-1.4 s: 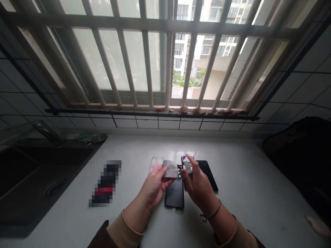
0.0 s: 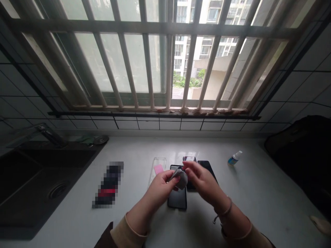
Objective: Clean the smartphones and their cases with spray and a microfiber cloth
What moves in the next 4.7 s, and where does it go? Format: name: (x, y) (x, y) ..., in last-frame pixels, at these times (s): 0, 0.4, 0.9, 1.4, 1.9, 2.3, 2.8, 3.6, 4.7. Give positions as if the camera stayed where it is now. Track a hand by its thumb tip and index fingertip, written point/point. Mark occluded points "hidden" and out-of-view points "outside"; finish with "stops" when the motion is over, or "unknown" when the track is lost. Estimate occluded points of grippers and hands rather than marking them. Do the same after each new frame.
gray microfiber cloth: (180, 178) (181, 172) (183, 172) (184, 171) (183, 170) (179, 164) (171, 173) (178, 169) (176, 172)
small pink card: (159, 169) (157, 169) (156, 166) (150, 166) (143, 165) stops
clear phone case: (158, 170) (158, 170) (158, 170) (158, 170) (170, 165) (188, 173) (179, 175) (185, 180) (183, 179)
left hand: (182, 177)/(184, 178) (164, 167)/(164, 165) (155, 165)/(154, 168) (150, 165)/(145, 167) (161, 162)/(160, 165) (177, 170)/(177, 174) (168, 166)/(173, 159) (173, 168)/(188, 169) (171, 168)/(179, 161)
right hand: (190, 169)/(186, 166) (186, 169)/(185, 175) (188, 167)/(186, 174) (188, 167)/(186, 173) (189, 168)/(186, 171) (183, 174)/(177, 167) (176, 184)/(167, 176) (179, 178)/(177, 172) (182, 178)/(179, 170)

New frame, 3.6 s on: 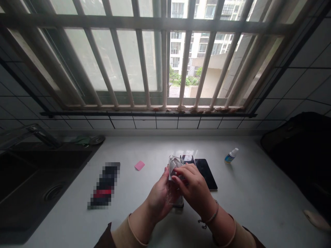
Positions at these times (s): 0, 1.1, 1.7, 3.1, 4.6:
gray microfiber cloth: (175, 168) (172, 171) (170, 176) (172, 177) (172, 171)
clear phone case: (175, 180) (174, 181) (172, 184) (175, 189) (176, 191)
left hand: (169, 167)/(185, 168) (167, 167)/(175, 160) (167, 169)/(173, 165) (167, 167)/(177, 165) (169, 168)/(182, 166)
right hand: (176, 177)/(174, 172) (179, 177)/(175, 170) (179, 178)/(176, 180) (172, 187)/(172, 190) (179, 177)/(171, 170)

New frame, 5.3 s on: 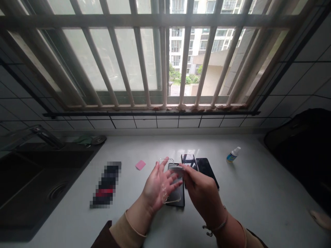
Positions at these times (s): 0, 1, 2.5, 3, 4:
gray microfiber cloth: (177, 170) (164, 192) (179, 172) (165, 192) (165, 191)
clear phone case: (170, 181) (163, 176) (177, 185) (162, 174) (158, 175)
left hand: (160, 162)/(168, 158) (154, 159)/(162, 155) (169, 168)/(175, 159) (153, 159)/(160, 153) (149, 157)/(159, 154)
right hand: (184, 177)/(177, 169) (174, 190)/(164, 190) (182, 170)/(175, 167) (168, 192)/(163, 195) (176, 190)/(166, 192)

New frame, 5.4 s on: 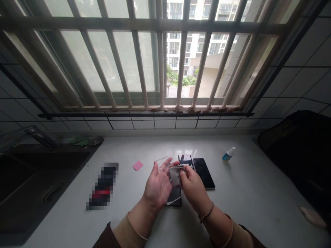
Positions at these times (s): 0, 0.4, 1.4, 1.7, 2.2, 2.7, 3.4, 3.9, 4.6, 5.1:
gray microfiber cloth: (176, 174) (169, 170) (177, 166) (160, 189) (175, 172) (161, 188) (176, 170) (173, 174) (168, 172) (163, 182)
clear phone case: (168, 181) (172, 193) (168, 195) (163, 183) (161, 182) (155, 179) (167, 185) (149, 174) (161, 180) (151, 170)
left hand: (158, 161)/(172, 158) (166, 166)/(182, 166) (167, 167)/(185, 176) (156, 163)/(171, 165) (150, 159)/(167, 162) (147, 160)/(161, 160) (157, 163)/(168, 163) (135, 156)/(148, 155) (163, 165)/(160, 162) (148, 162)/(145, 158)
right hand: (181, 169)/(177, 170) (177, 176)/(170, 166) (183, 175)/(176, 163) (168, 192)/(155, 188) (180, 176)/(172, 168) (169, 191)/(158, 192) (178, 171)/(172, 166) (176, 175)/(170, 171) (176, 180)/(167, 171) (171, 187)/(161, 179)

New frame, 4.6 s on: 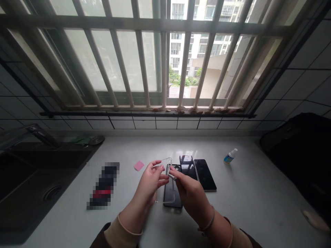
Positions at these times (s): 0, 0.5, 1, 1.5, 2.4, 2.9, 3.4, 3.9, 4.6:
gray microfiber cloth: (170, 172) (165, 183) (207, 155) (203, 158) (194, 163) (182, 171) (178, 166) (177, 164) (176, 167)
clear phone case: (164, 180) (154, 171) (152, 174) (150, 178) stops
black-rimmed translucent phone case: (173, 187) (173, 187) (173, 187) (173, 187) (175, 172) (172, 174) (180, 184) stops
left hand: (165, 165)/(161, 163) (149, 162)/(147, 158) unknown
right hand: (178, 181)/(169, 172) (173, 188)/(163, 179) (211, 153)/(208, 151) (208, 155)/(204, 155) (198, 160)/(193, 160) (186, 170)/(180, 166) (182, 173)/(174, 165) (185, 170)/(176, 162) (184, 174)/(174, 165)

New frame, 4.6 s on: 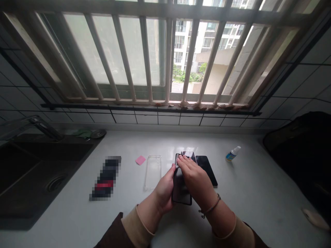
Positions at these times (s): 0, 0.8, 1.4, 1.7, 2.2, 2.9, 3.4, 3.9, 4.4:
gray microfiber cloth: (178, 162) (174, 170) (178, 167) (169, 176) (188, 159) (165, 184) (190, 159) (185, 167) (186, 164)
black-rimmed translucent phone case: (182, 179) (172, 168) (179, 176) (167, 165) (176, 172) (166, 165) (181, 172) (174, 172) (175, 176)
left hand: (177, 164)/(189, 164) (166, 157)/(179, 158) (174, 161)/(187, 160) (160, 155)/(175, 156) (169, 159)/(183, 162) (158, 155)/(172, 157) (182, 168)/(180, 154) (182, 168)/(172, 151) (176, 162)/(174, 159)
right hand: (186, 170)/(176, 160) (183, 174)/(174, 168) (185, 168)/(175, 161) (177, 181)/(165, 176) (192, 164)/(186, 158) (172, 187)/(162, 187) (193, 159)/(188, 162) (188, 164)/(179, 162) (187, 160)/(183, 160)

